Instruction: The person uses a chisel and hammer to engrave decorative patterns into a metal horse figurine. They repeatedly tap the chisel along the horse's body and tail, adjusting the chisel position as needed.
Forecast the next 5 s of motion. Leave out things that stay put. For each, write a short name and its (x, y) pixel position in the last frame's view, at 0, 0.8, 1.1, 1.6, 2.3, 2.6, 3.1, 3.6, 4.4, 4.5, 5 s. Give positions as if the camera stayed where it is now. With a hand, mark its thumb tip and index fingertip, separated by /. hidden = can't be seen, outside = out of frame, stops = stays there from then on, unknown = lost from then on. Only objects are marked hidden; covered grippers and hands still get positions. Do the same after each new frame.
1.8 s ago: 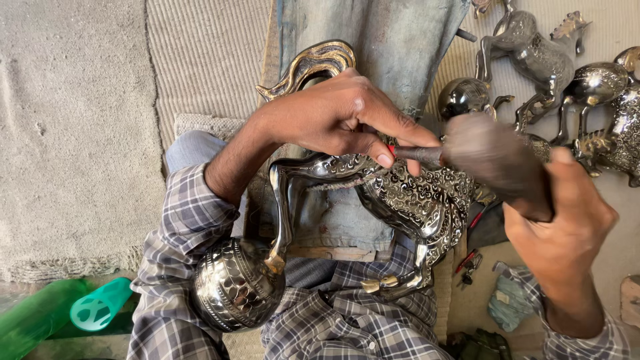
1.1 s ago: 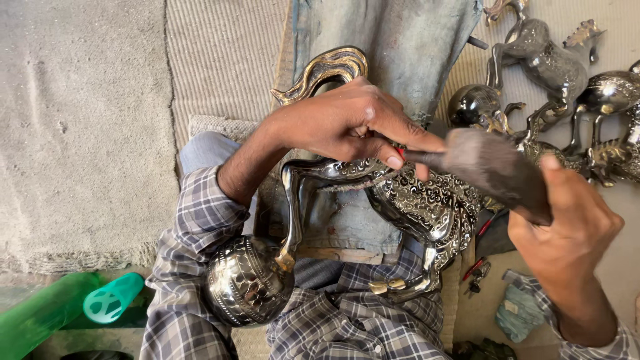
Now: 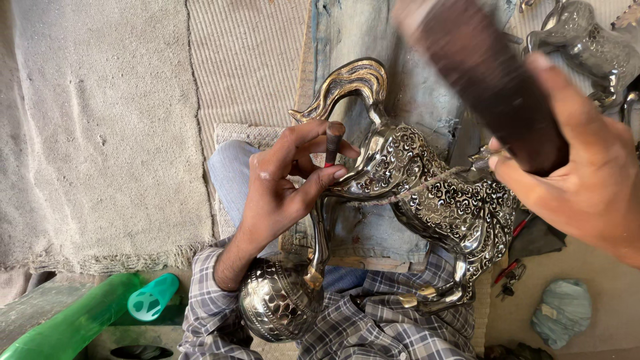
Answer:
metal chisel with red band: (332, 148) (341, 153) (341, 153) (341, 157) (343, 150) (346, 148) (313, 141) (320, 149) (319, 157) (320, 150) (317, 146)
dark wooden mallet: (485, 85) (439, 116) (461, 91) (425, 129) (429, 121) (454, 92) (435, 113) (469, 74) (407, 119) (428, 81) (439, 63)
left hand: (341, 170)/(332, 125) (340, 177)/(339, 130) (342, 177)/(346, 129) (341, 174)/(348, 127) (342, 170)/(356, 126) (346, 170)/(359, 128) (325, 168)/(313, 123) (328, 166)/(324, 132) stops
right hand: (496, 162)/(526, 65) (482, 172)/(455, 82) (486, 169)/(457, 84) (480, 168)/(462, 76) (486, 164)/(476, 68) (481, 164)/(460, 86) (490, 153)/(465, 83) (483, 143)/(505, 39) (486, 139)/(451, 67) (485, 141)/(460, 49) (483, 140)/(440, 60)

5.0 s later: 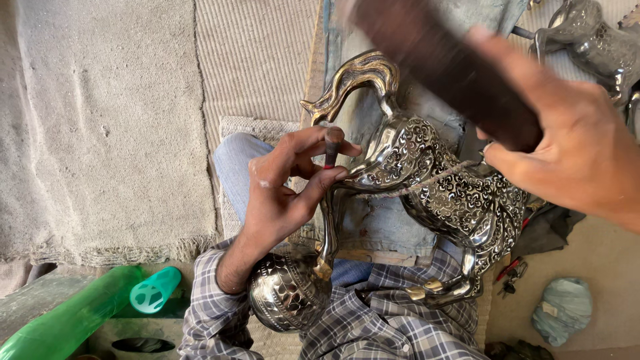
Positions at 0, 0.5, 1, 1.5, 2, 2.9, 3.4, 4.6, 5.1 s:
metal chisel with red band: (331, 150) (329, 151) (332, 151) (251, 162) (177, 272) (271, 260) (326, 252) hidden (165, 164)
dark wooden mallet: (450, 68) (516, 58) (428, 98) outside (524, 255) (540, 217) stops
large engraved metal horse on a ball: (450, 192) (450, 192) (450, 192) (450, 192) (450, 192) (434, 204) (429, 206) stops
thin twisted rope: (418, 186) (418, 186) (418, 186) (418, 186) (418, 186) (468, 174) (420, 241) (380, 334) (380, 334)
left hand: (339, 170)/(335, 134) (338, 169)/(336, 135) (337, 169)/(333, 130) (267, 176)/(249, 145) (210, 268)/(209, 263) (271, 206)/(251, 204) (330, 201)/(324, 190) (202, 229)/(211, 234) (165, 155)/(218, 148)
right hand: (493, 144)/(452, 68) (494, 133)/(498, 21) (505, 141)/(447, 67) (626, 175)/outside (519, 217)/(562, 186) outside outside/(540, 356) outside (562, 234)/(524, 241)

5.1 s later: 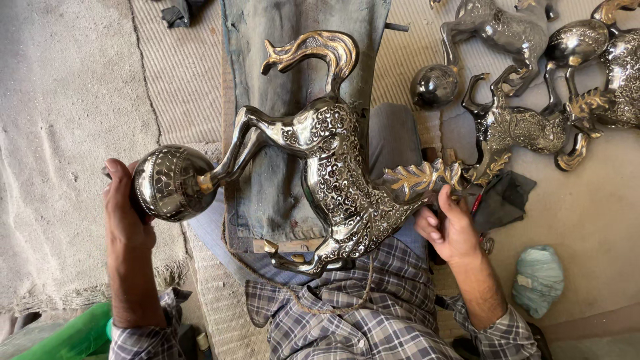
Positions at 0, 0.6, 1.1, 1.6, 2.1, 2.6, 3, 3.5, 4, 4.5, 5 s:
metal chisel with red band: (106, 172) hidden hidden (67, 91) (83, 123) (102, 172) (118, 188) (122, 206) (96, 231) hidden hidden
large engraved metal horse on a ball: (338, 180) (260, 206) (245, 331) (320, 216) (318, 129) (325, 105) (324, 113) (322, 111) (315, 114) stops
thin twisted rope: (335, 311) (335, 311) (335, 311) (335, 311) (335, 311) (335, 311) (335, 311) (335, 311) (342, 287) (325, 337) (305, 149)
left hand: (101, 162)/(157, 157) (28, 236)/(102, 192) outside (97, 53)/outside (143, 74)/(16, 50) (78, 134)/(106, 97) (100, 150)/(122, 115) (107, 167)/(128, 137) (88, 179)/(109, 177) (298, 315)/(309, 297) (123, 121)/(132, 151)
right hand: (448, 183)/(425, 196) (405, 246)/(400, 242) (391, 342)/outside (404, 247)/(383, 258) (391, 79)/(344, 106) (459, 8)/outside (444, 44)/(424, 17) (437, 77)/(475, 27) (366, 300)/(355, 289) (374, 311)/(361, 317) (404, 143)/(406, 133)

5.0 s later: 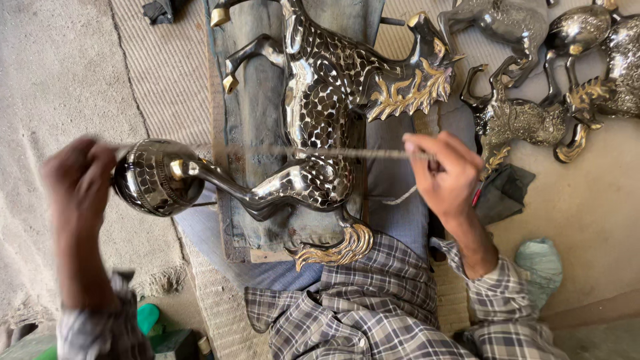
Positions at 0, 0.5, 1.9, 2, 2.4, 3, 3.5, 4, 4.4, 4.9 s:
metal chisel with red band: hidden hidden (221, 227) (224, 206) (350, 196) (383, 204) (381, 220) stops
dark wooden mallet: (436, 230) hidden (439, 219) (439, 212) (486, 190) (499, 210) (519, 251) (525, 256) (495, 223) (479, 223)
thin twisted rope: (300, 152) (292, 151) (315, 105) stops
left hand: (102, 130)/(114, 162) (151, 149)/(155, 159) (230, 219)/(227, 189) (241, 215)/(222, 166) (338, 209)/(351, 191) (363, 217)/(397, 188) (359, 228)/(401, 211) (353, 229)/(399, 219) stops
right hand: (404, 144)/(406, 133) (365, 145)/(359, 127) (445, 185)/(445, 151) (443, 188)/(443, 156) (485, 186)/(502, 166) (427, 244)/(446, 232) (427, 253)/(470, 231) (445, 246)/(517, 247) (435, 234)/(471, 232) (432, 228)/(492, 222)

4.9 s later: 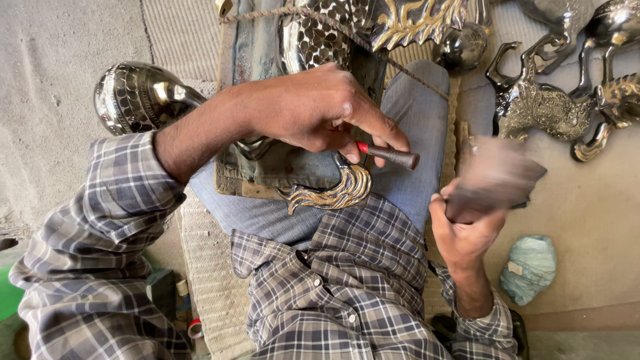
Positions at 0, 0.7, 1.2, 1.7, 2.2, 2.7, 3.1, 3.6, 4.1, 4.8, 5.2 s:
metal chisel with red band: (387, 154) (390, 153) (392, 147) (374, 95) (378, 135) (376, 136) (378, 138) (374, 137) (379, 133) (387, 119) (379, 136)
dark wooden mallet: (492, 182) (466, 168) (452, 166) (517, 199) (546, 210) (467, 162) (470, 153) (454, 160) (505, 156) (471, 135) (497, 162)
left hand: (352, 159)/(411, 149) (360, 157)/(415, 148) (366, 156)/(411, 145) (362, 113)/(388, 88) (352, 152)/(398, 125) (349, 153)/(395, 123) (352, 153)/(398, 127) (353, 148)/(400, 127) (355, 147)/(402, 124) (365, 133)/(413, 98) (355, 145)/(405, 137)
right hand: (438, 188)/(508, 178) (451, 190)/(489, 170) (459, 183)/(495, 154) (434, 189)/(499, 177) (450, 204)/(495, 191) (467, 192)/(515, 170) (461, 184)/(507, 145) (463, 176)/(514, 147) (485, 172)/(510, 141) (456, 174)/(507, 133) (432, 189)/(474, 167)

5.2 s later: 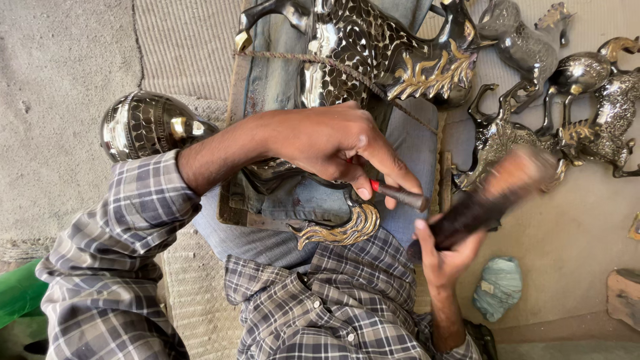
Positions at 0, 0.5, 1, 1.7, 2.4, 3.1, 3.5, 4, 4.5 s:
metal chisel with red band: (398, 194) (397, 198) (395, 199) (391, 196) (401, 189) (392, 170) (393, 171) stops
dark wooden mallet: (484, 205) (497, 221) (457, 211) (455, 212) (553, 268) (494, 187) (548, 264) (501, 198) (459, 180)
left hand: (374, 199)/(423, 198) (367, 200)/(418, 199) (366, 201)/(420, 201) (368, 200)/(418, 199) (376, 195)/(424, 189) (370, 182)/(416, 169) (364, 186)/(415, 167) (362, 188)/(416, 171) (362, 184)/(412, 173)
right hand: (426, 225)/(464, 208) (449, 225)/(516, 218) (452, 214)/(501, 222) (471, 217)/(496, 211) (466, 221)/(489, 217) (426, 217)/(465, 197) (466, 226)/(529, 230) (452, 210)/(504, 192) (449, 201)/(503, 182)

